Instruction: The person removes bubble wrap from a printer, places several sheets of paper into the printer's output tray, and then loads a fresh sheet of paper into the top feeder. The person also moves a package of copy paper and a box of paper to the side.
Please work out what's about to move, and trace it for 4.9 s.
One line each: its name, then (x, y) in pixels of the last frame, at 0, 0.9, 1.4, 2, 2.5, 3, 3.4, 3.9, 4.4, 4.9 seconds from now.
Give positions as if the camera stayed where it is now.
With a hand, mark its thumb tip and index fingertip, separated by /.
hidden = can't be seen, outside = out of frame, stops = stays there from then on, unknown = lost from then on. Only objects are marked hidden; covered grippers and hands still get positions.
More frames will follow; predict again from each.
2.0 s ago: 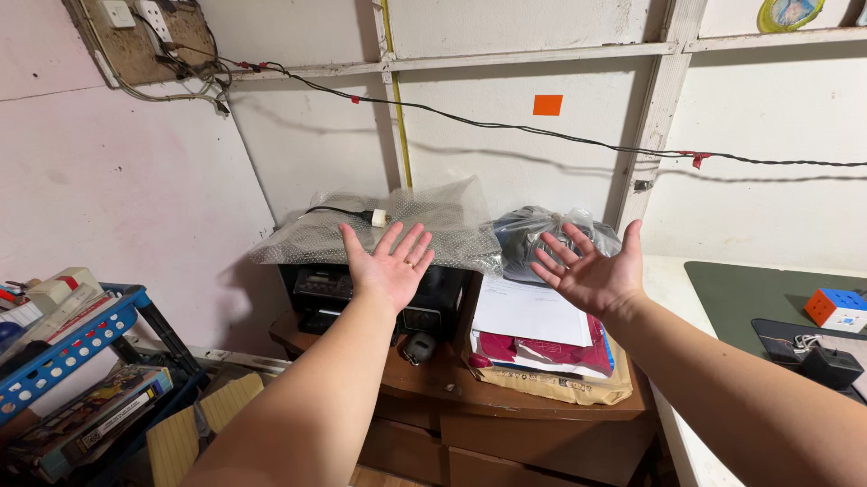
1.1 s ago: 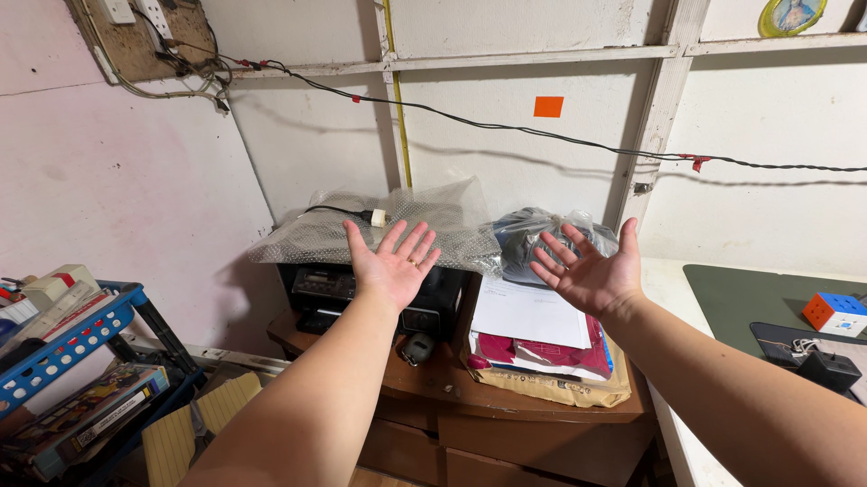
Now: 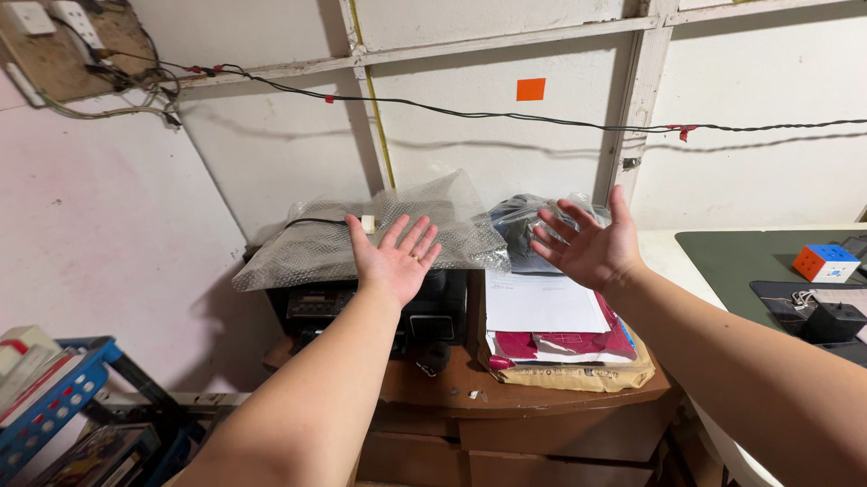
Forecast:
knotted clear plastic bag of items: (536, 230) (544, 231) (537, 236) (540, 239) (616, 216) (699, 235) (683, 241) (683, 241) hidden hidden
left hand: (346, 216)/(406, 216) (416, 193)/(451, 195) (411, 183)/(443, 188) (440, 187)/(469, 199) (484, 181)/(514, 194) (473, 189)/(502, 203) (440, 201)/(467, 212) (368, 210)/(397, 217) (300, 206)/(335, 211) (279, 210)/(315, 212)
right hand: (620, 187)/(562, 206) (555, 218)/(567, 200) (536, 217)/(549, 198) (542, 204)/(540, 203) (627, 173)/(628, 167) (716, 196)/(723, 191) (631, 200)/(639, 184) (483, 210)/(479, 208) (391, 221)/(389, 212) (376, 233)/(366, 203)

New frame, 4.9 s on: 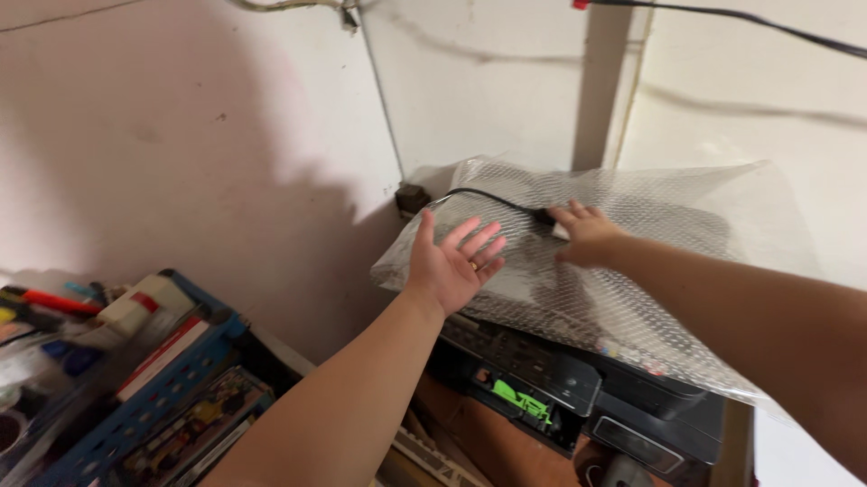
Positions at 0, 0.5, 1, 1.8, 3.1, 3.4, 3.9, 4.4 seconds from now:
white plug with black power cord: (557, 226) (460, 216) (439, 373) (578, 440) (573, 484) stops
bubble wrap sheet: (596, 264) (596, 264) (596, 264) (596, 264) (525, 343) (481, 402) outside outside
left hand: (423, 211)/(476, 218) (362, 236)/(396, 241) (372, 325)/(379, 337) (478, 371)/(482, 379) (378, 382)/(332, 368) outside/(266, 424) outside outside
right hand: (555, 260)/(552, 207) (451, 231)/(466, 216) (430, 409)/(437, 362) (580, 462)/(582, 412) outside/(791, 442) (728, 446)/(711, 417) (519, 468)/(519, 455) outside/(428, 478)

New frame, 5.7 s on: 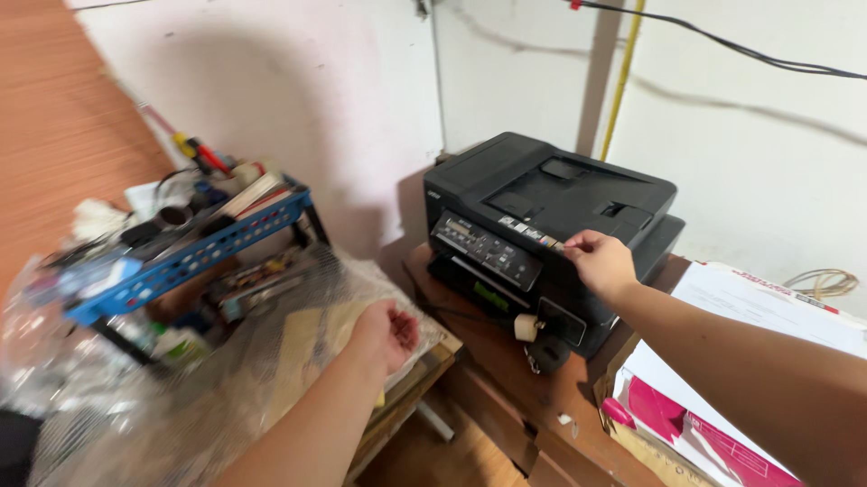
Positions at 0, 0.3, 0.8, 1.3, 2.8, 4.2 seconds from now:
white printed forms with handwriting: (759, 331) (759, 331) (759, 331) (759, 331) (716, 328) (691, 235)
left hand: (393, 301)/(394, 312) (448, 235)/(449, 242) (461, 205)/(463, 213) (457, 198)/(459, 210) (659, 337)/(650, 344) (605, 228)/(594, 225)
right hand: (570, 251)/(569, 249) (551, 224)/(549, 225) (535, 220)/(528, 220) (531, 216)/(536, 220) (731, 411)/(826, 428) (737, 292)/(729, 280)

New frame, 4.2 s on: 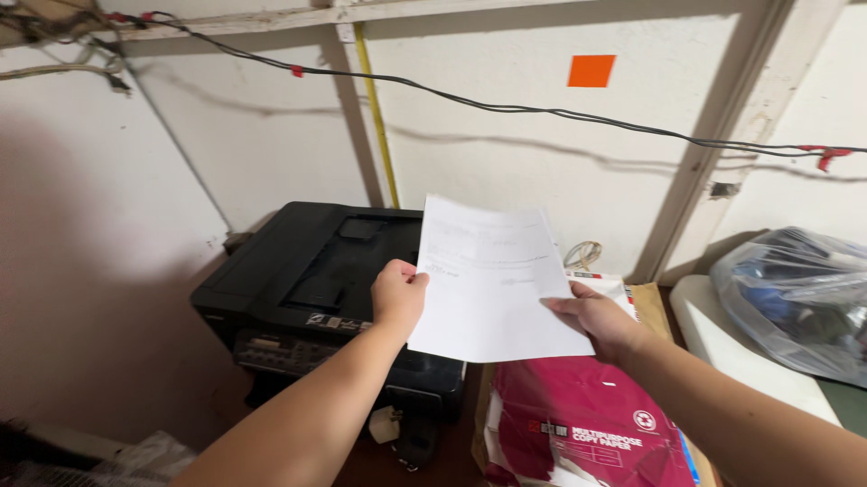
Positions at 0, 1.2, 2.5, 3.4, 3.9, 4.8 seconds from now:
white printed forms with handwriting: (494, 281) (511, 298) (575, 361) (567, 318) (575, 304) (505, 324)
left hand: (424, 277)/(414, 276) (448, 301)/(438, 272) (523, 376)/(513, 372) (513, 313)/(515, 309) (513, 261)/(503, 260) (454, 293)/(433, 272)
right hand: (552, 301)/(542, 289) (574, 325)/(573, 316) (637, 385)/(645, 386) (641, 365)/(638, 359) (644, 353)/(639, 341) (566, 341)/(552, 329)

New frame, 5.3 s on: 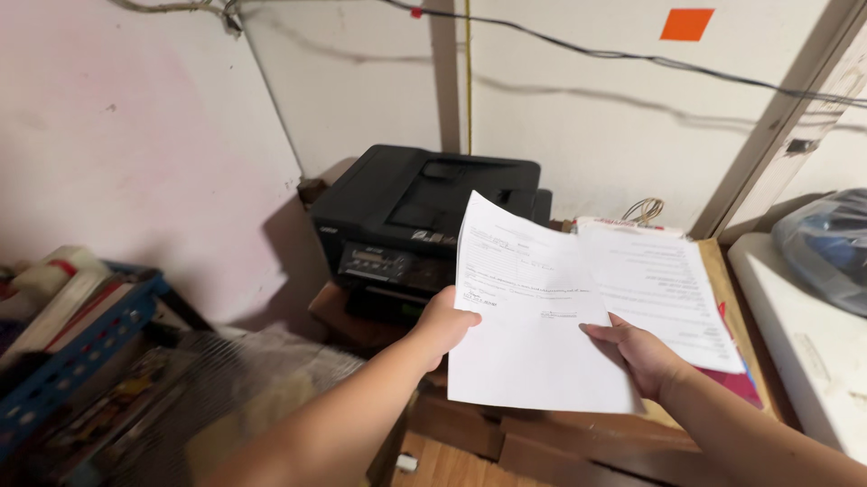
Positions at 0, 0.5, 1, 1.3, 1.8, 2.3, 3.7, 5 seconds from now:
white printed forms with handwriting: (535, 314) (418, 405) (397, 362) (399, 343) (397, 323) (403, 314) (412, 314) (403, 322)
left hand: (477, 316)/(476, 298) (364, 369)/(365, 363) (347, 335)/(348, 323) (355, 339)/(358, 339) (356, 336)/(360, 341) (354, 323)/(354, 325) (404, 312)/(395, 314) (516, 321)/(515, 322)
right hand: (585, 326)/(575, 314) (484, 409)/(475, 398) (461, 376)/(454, 362) (458, 362)/(455, 350) (455, 334)/(455, 332) (460, 355)/(457, 358) (675, 353)/(742, 349) (723, 370)/(719, 369)

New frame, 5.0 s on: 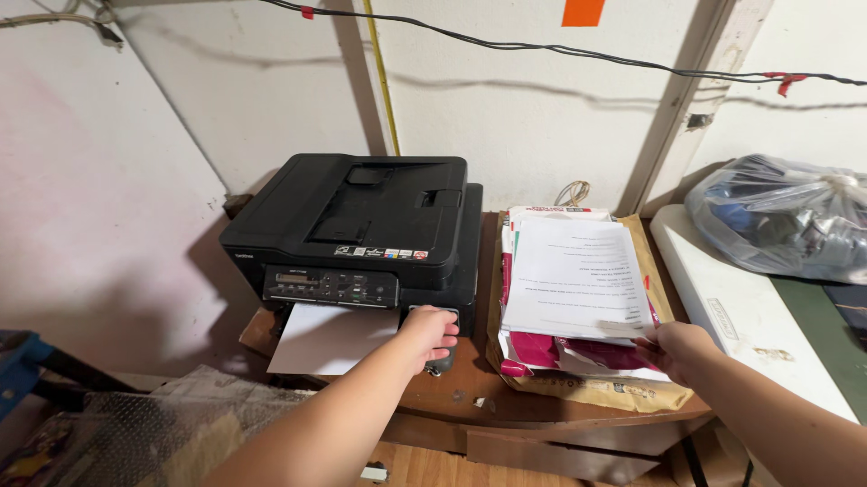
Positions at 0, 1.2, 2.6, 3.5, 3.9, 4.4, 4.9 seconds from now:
white sheet with lines of printed text: (576, 277) (527, 250) (319, 406) (292, 398) (207, 409) (190, 446) (183, 426)
white sheets with short text and smudge: hidden hidden hidden (384, 409) (345, 360) (333, 358) (347, 316)
left hand: (452, 318)/(452, 319) (506, 262)/(467, 246) (262, 406)/(254, 388) (214, 373)/(213, 375) (112, 420)/(140, 406) (93, 468)/(121, 453) (102, 416)/(136, 403)
right hand: (649, 331)/(645, 330) (590, 334)/(594, 335) (409, 427)/(402, 432) (414, 434)/(404, 440) (408, 392)/(402, 390) (370, 394)/(367, 414) (384, 336)/(381, 337)

